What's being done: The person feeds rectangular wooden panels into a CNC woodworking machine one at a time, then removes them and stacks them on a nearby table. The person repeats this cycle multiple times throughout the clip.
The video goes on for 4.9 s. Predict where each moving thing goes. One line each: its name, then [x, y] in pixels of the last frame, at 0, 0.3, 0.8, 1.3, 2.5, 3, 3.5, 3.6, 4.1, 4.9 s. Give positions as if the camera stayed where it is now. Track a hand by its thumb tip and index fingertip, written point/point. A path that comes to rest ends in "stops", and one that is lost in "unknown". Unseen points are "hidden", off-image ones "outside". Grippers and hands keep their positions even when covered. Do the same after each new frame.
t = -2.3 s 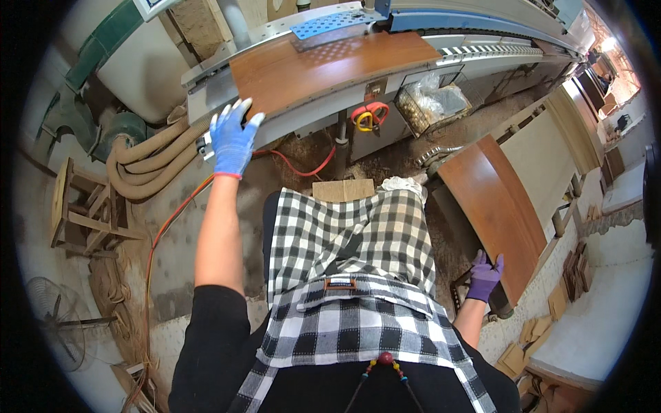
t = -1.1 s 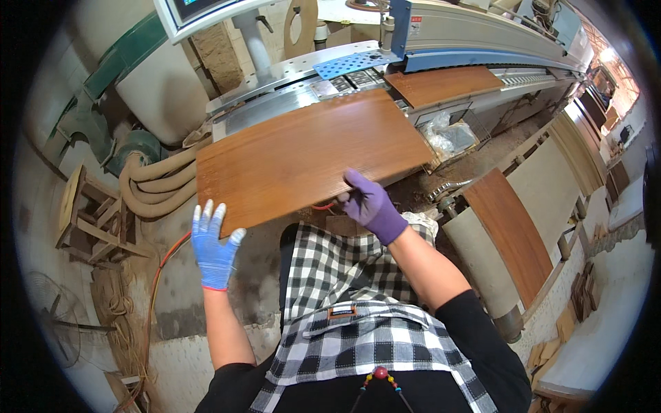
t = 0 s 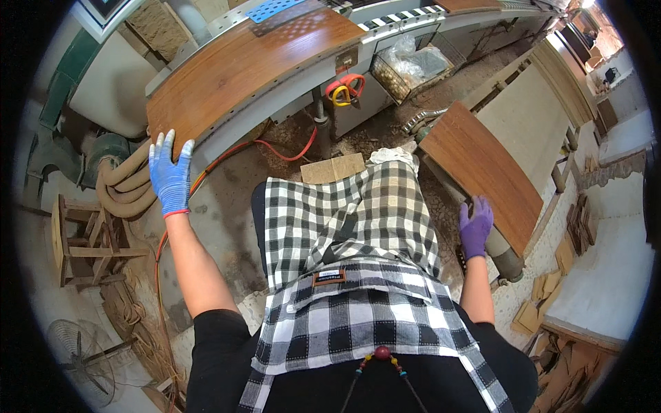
brown wooden panel: [246, 79] [244, 71] [246, 69] [242, 70] [293, 53] [409, 5] stops
brown wooden panel: [487, 170] [487, 170] [487, 170] [487, 170] [489, 172] [486, 163] [310, 110] [286, 104] [258, 64] [265, 60]
right hand: [463, 205]/[474, 199] [490, 209]/[477, 207] [500, 211]/[490, 205] [498, 212]/[488, 206] [501, 211]/[491, 206] [506, 215]/[502, 208] [373, 147]/[361, 146] [335, 140]/[326, 135] [426, 151]/[417, 153] [410, 168]/[401, 172]

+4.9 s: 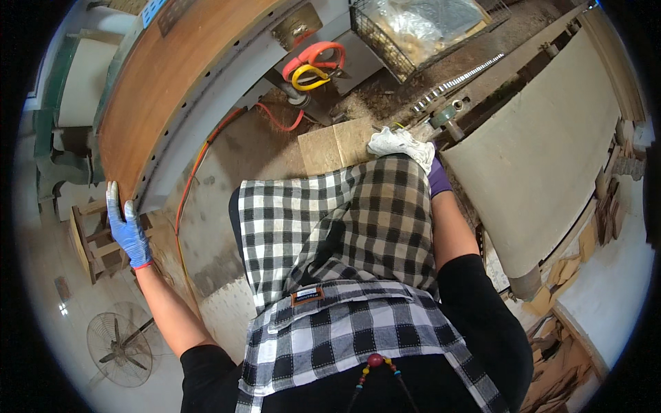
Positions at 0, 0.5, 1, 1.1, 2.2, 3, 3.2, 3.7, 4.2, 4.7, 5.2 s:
brown wooden panel: [176, 67] [166, 79] [165, 69] [165, 63] [183, 15] outside outside outside outside outside hidden
left hand: [126, 198]/[112, 184] [125, 203]/[111, 186] [128, 215]/[113, 199] [130, 215]/[115, 198] [139, 187]/[113, 170] [158, 158]/[142, 138] [161, 156]/[149, 142] [160, 157]/[149, 144] [157, 156]/[147, 144] [155, 159]/[145, 149] [153, 152]/[143, 143]
right hand: [426, 139]/[415, 142] [431, 138]/[425, 142] [432, 132]/[429, 136] [430, 133]/[428, 137] [426, 131]/[423, 134] stops

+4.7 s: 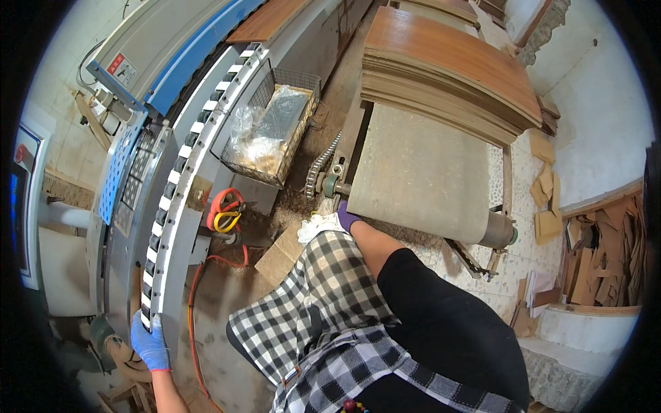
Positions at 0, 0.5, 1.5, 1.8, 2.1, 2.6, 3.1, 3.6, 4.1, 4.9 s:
brown wooden panel: [456, 58] [456, 58] [456, 58] [456, 58] [456, 58] [456, 58] [449, 138] [200, 261] [141, 247] outside
left hand: [152, 316]/[141, 310] [149, 311]/[138, 306] [149, 310]/[136, 304] [150, 304]/[139, 299] [153, 298]/[142, 295] [159, 299]/[146, 297] [163, 299]/[139, 290] [217, 356]/[174, 349] [155, 335]/[137, 337] [202, 287]/[176, 275]
right hand: [340, 201]/[339, 206] [342, 200]/[341, 204] [334, 206]/[336, 210] [359, 231]/[359, 228] [423, 225]/[434, 193] [451, 212]/[456, 203] [483, 185]/[467, 182] [265, 275]/[255, 281] [204, 246]/[199, 254] [320, 238]/[318, 219]

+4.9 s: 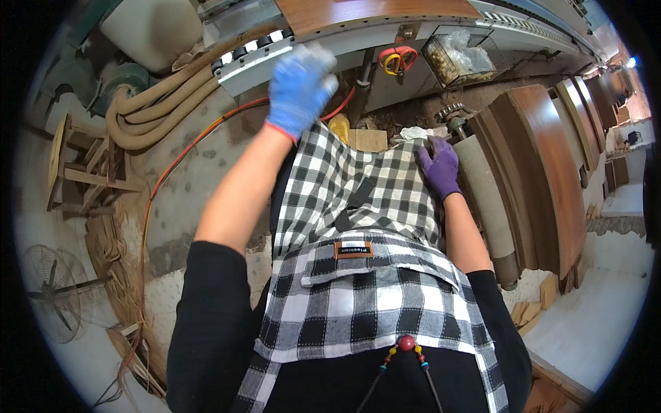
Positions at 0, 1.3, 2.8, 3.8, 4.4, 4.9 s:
brown wooden panel: [553, 165] [553, 165] [546, 170] [381, 30] outside outside
left hand: [329, 83]/[320, 55] [285, 151]/[293, 147] [336, 183]/[331, 156] [283, 145]/[251, 109] [214, 88]/[194, 83] [198, 98]/[188, 82]
right hand: [422, 149]/[430, 137] [469, 176]/[468, 176] [546, 219]/[536, 213] [432, 102]/[424, 105] [413, 107]/[402, 103] [414, 155]/[412, 147]

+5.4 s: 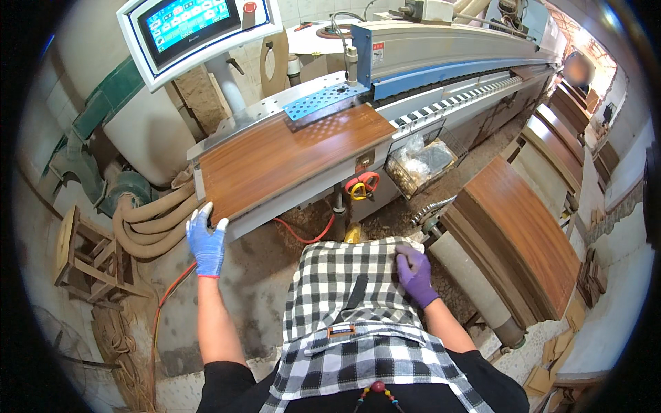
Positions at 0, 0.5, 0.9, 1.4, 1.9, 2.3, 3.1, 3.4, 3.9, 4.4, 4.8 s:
brown wooden panel: [294, 155] [378, 148] [509, 82] stops
brown wooden panel: [525, 225] [525, 225] [525, 225] [495, 224] [318, 193] [266, 166] [270, 163] [272, 161] [273, 163] [284, 160] [289, 157]
left hand: [225, 221]/[209, 205] [260, 199]/[240, 178] [257, 201]/[242, 180] [262, 206]/[244, 182] [262, 260]/[241, 234] [222, 228]/[204, 215] [201, 233]/[190, 218] [200, 233]/[191, 218] [201, 232]/[191, 217] [214, 223]/[201, 208] [222, 218]/[207, 204]
right hand: [403, 256]/[400, 249] [504, 240]/[521, 235] [499, 273]/[493, 269] [518, 275]/[511, 269] [372, 216]/[362, 211] [356, 190]/[343, 191] [397, 257]/[395, 255] [397, 257]/[395, 255] [397, 257]/[395, 255] [427, 245]/[423, 243] [506, 235]/[522, 228]

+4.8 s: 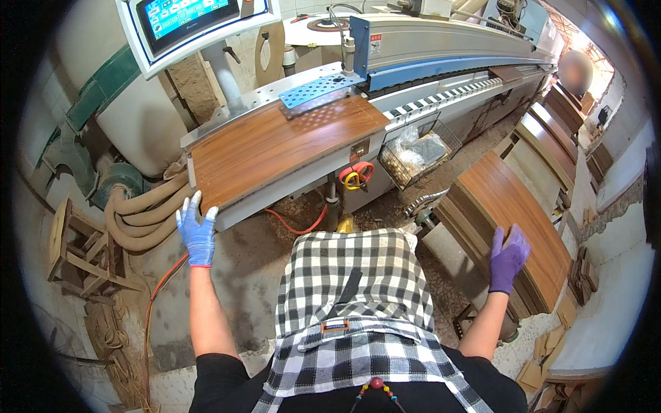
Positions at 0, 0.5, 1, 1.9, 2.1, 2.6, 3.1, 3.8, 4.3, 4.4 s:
brown wooden panel: [284, 145] [326, 127] [495, 74] stops
brown wooden panel: [518, 219] [518, 219] [498, 231] [297, 179] [271, 164] [268, 149] [270, 150] [270, 151] [271, 151] [275, 151]
left hand: [214, 209]/[198, 194] [261, 186]/[238, 168] [256, 186]/[241, 169] [232, 246]/[211, 226] [216, 228]/[197, 215] [216, 211]/[195, 198] [200, 221]/[186, 205] [199, 220]/[186, 205] [201, 219]/[187, 203] [204, 217]/[189, 200]
right hand: [501, 230]/[517, 223] [472, 263]/[473, 257] [515, 277]/[508, 271] [356, 191]/[343, 196] [344, 172]/[330, 177] [401, 245]/[392, 250] stops

